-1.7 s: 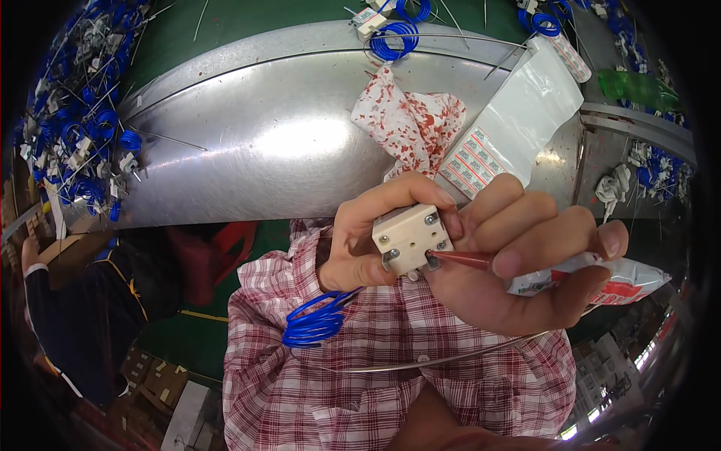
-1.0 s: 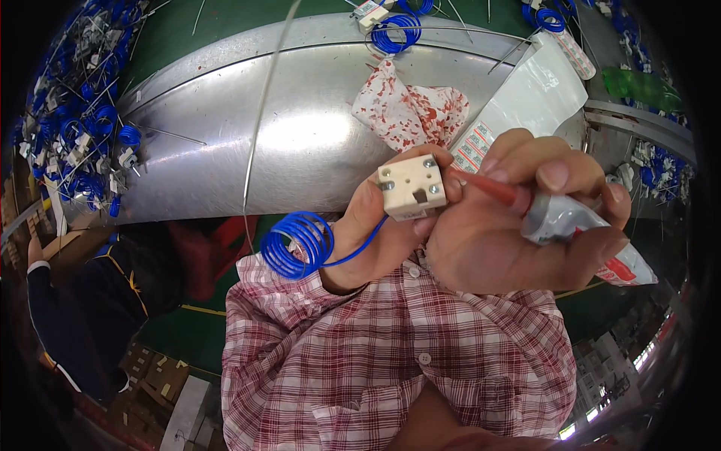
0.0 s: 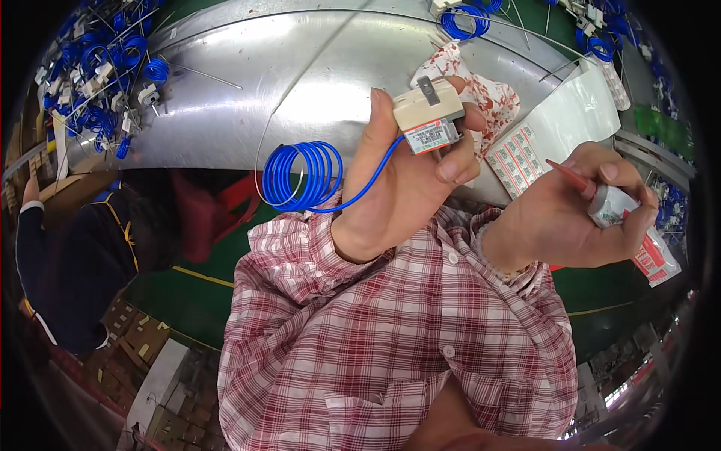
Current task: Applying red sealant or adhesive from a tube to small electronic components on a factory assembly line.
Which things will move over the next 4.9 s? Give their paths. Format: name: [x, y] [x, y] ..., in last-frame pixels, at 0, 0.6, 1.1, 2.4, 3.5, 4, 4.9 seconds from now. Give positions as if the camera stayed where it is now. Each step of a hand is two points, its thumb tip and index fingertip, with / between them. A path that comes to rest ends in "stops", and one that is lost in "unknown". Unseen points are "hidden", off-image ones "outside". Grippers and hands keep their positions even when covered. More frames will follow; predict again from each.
red sealant tube: [616, 211] [613, 209] [631, 196] [645, 120] [643, 192] [642, 277] [629, 296]
white thermostat with blue coil: [428, 114] [436, 113] [145, 157] hidden hidden hidden hidden
white thermostat with blue coil: hidden hidden outside outside [37, 118] [464, 146] [505, 201]
left hand: [363, 90]/[464, 74] [370, 89]/[465, 73] [139, 178]/[136, 147] [55, 205]/[53, 200] [29, 180]/[37, 109] [411, 128]/[454, 96] [416, 174]/[507, 146]
right hand: [651, 211]/[639, 184] [647, 200]/[634, 182] [641, 171]/[627, 162] [656, 95]/[631, 78] [651, 179]/[643, 159] [663, 280]/[680, 245] [645, 349]/[682, 275]

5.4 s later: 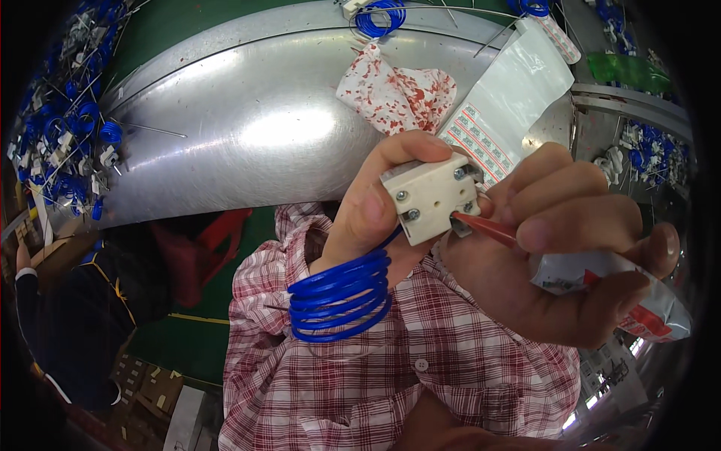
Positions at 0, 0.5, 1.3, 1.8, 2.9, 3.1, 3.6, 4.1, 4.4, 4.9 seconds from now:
red sealant tube: [586, 274] [570, 306] [575, 271] [578, 285] [602, 169] [566, 114] outside outside [490, 11] [582, 127]
white thermostat with blue coil: [431, 198] [435, 197] [415, 205] [416, 205] [158, 171] [91, 237] [72, 232] hidden hidden hidden
left hand: [311, 200]/[432, 134] [359, 184]/[446, 139] [343, 187]/[441, 157] [341, 188]/[438, 157] [150, 187]/[162, 157] [95, 248]/[92, 232] [69, 227]/[74, 239] [63, 251]/[62, 250] [58, 192]/[51, 185] outside
right hand: [628, 340]/[679, 225] [610, 343]/[679, 260] [625, 311]/[669, 199] [624, 325]/[658, 237] [638, 189]/[644, 107] [598, 102]/[599, 37] outside outside outside [582, 103]/[572, 73]

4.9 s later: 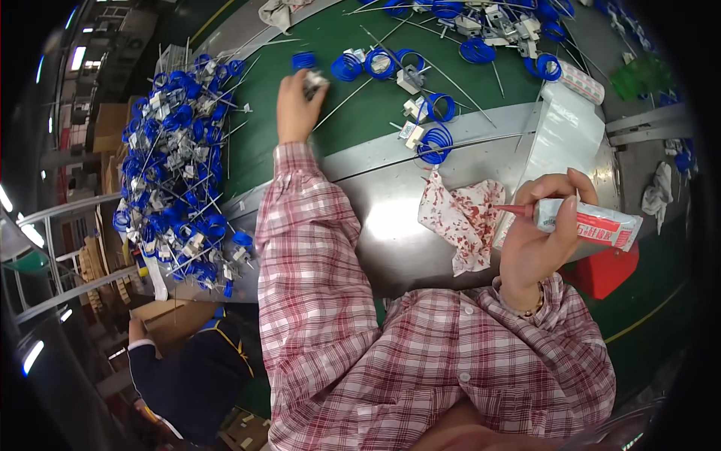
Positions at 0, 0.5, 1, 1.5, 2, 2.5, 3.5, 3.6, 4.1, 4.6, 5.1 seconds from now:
red sealant tube: [578, 221] [626, 210] [646, 253] [527, 367] [495, 371] [510, 371] [481, 358] [483, 355] [479, 352] [493, 356] [494, 344]
white thermostat with blue coil: [313, 82] [215, 291] [299, 276] [425, 323] [431, 327] [435, 326] [433, 318] [433, 321] [431, 324] [437, 318] [433, 308]
left hand: [317, 88]/[302, 73] [217, 313]/[215, 271] [267, 292]/[302, 256] [367, 335]/[452, 299] [384, 348]/[470, 296] [392, 350]/[471, 295] [387, 328]/[474, 292] [385, 330]/[472, 296] [389, 332]/[472, 302] [386, 325]/[473, 299] [384, 311]/[477, 294]
right hand: [574, 202]/[570, 167] [625, 189]/[625, 165] [649, 238]/[657, 208] [562, 388]/[552, 361] [534, 392]/[493, 365] [555, 388]/[522, 365] [519, 376]/[477, 344] [521, 370]/[475, 339] [520, 363]/[464, 337] [532, 377]/[494, 336] [534, 367]/[500, 315]

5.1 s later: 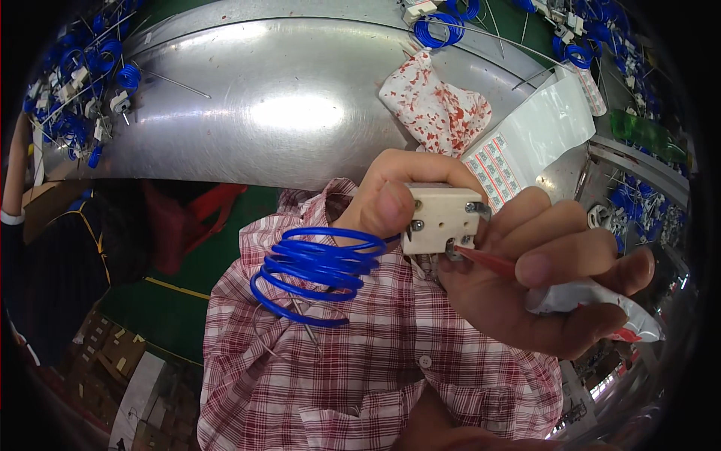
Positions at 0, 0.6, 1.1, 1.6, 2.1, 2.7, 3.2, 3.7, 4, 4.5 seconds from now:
red sealant tube: [575, 297] [621, 244] [624, 251] [617, 239] [613, 231] [609, 219] [608, 220] [610, 205] [591, 122] [539, 33]
white thermostat with blue coil: [442, 220] [122, 137] [64, 220] [67, 160] [162, 141] [164, 144] [150, 185] [135, 254] [78, 239] [61, 176]
left hand: [379, 197]/[477, 220] [168, 135]/[98, 103] [96, 204]/[21, 215] [51, 193]/[68, 126] [134, 173]/[170, 89] [143, 167]/[168, 94] [117, 212]/[170, 107] [111, 294]/[111, 206] [75, 247]/[74, 234] [54, 176]/[55, 176]
right hand: [614, 333]/[662, 244] [645, 235]/[642, 215] [649, 249]/[652, 214] [641, 229]/[642, 205] [636, 227]/[634, 189] [631, 216]/[630, 183] [630, 208]/[631, 181] [629, 187]/[628, 164] [601, 92]/[592, 73] [522, 4]/outside

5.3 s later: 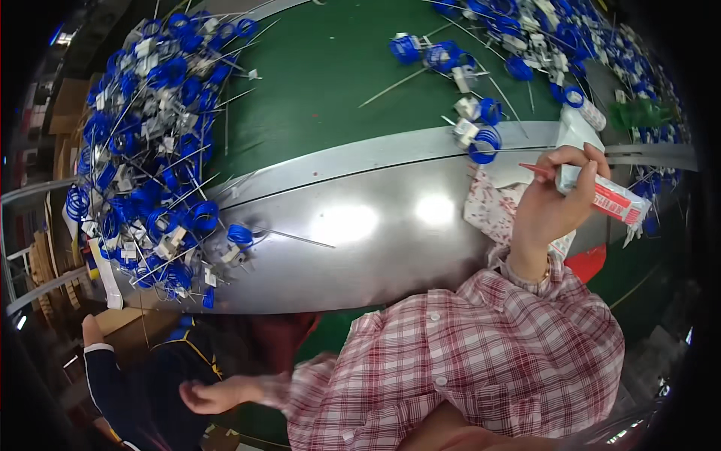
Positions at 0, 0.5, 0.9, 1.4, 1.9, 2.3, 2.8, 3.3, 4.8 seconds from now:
red sealant tube: [595, 191] [625, 228] [621, 209] [592, 181] [593, 200] [597, 196] [601, 202] [623, 272] [594, 312]
white thermostat with blue coil: [412, 43] [412, 43] [412, 43] [380, 43] [379, 69] [273, 129] [445, 234] [551, 296] [541, 302]
white thermostat with blue coil: [440, 55] [440, 55] [440, 55] [440, 55] [440, 55] [407, 86] [346, 123] [299, 157] [299, 157]
white thermostat with blue coil: [464, 78] [464, 78] [464, 78] [464, 78] [464, 78] [454, 82] [328, 115] stops
left hand: [189, 379]/[182, 376] [445, 79]/[442, 47] [367, 33]/[372, 2] [352, 58]/[350, 40] [384, 82]/[354, 57] [277, 118]/[257, 110] [359, 203]/[335, 174] [521, 282]/[529, 241] [537, 272]/[545, 252]
right hand: [590, 168]/[583, 144] [631, 219]/[627, 201] [632, 205]/[627, 188] [598, 166]/[593, 162] [598, 181]/[594, 190] [604, 180]/[598, 188] [610, 187]/[604, 191] [635, 267]/[629, 258] [623, 316]/[607, 307]

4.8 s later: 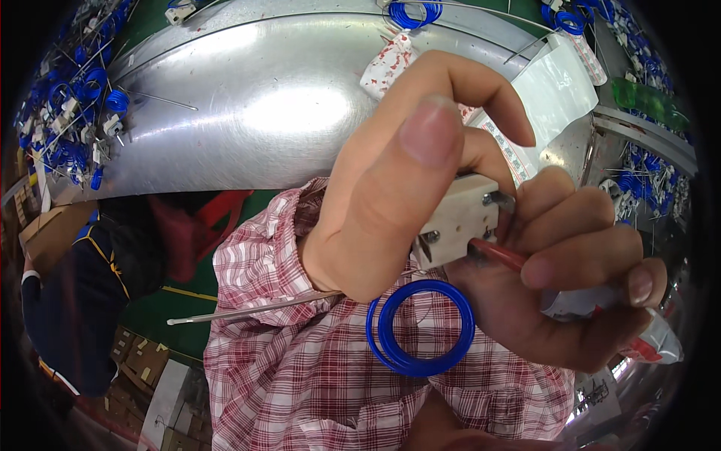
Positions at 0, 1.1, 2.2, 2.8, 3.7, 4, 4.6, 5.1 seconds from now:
red sealant tube: [597, 307] [606, 285] [606, 296] [639, 230] [619, 105] [572, 19] outside [624, 113]
white thermostat with blue coil: [456, 221] [464, 220] [466, 210] [330, 95] [69, 262] [74, 205] hidden hidden
left hand: [421, 48]/[490, 123] [445, 60]/[489, 127] [418, 53]/[499, 133] [306, 102]/[334, 34] [62, 274]/[63, 265] [68, 201]/[70, 204] [67, 213]/[66, 209] [150, 4]/outside
right hand: [646, 344]/[658, 308] [647, 333]/[658, 253] [639, 350]/[667, 265] [660, 239]/[655, 209] [633, 95]/[621, 77] [581, 1]/outside outside [631, 91]/[617, 68]

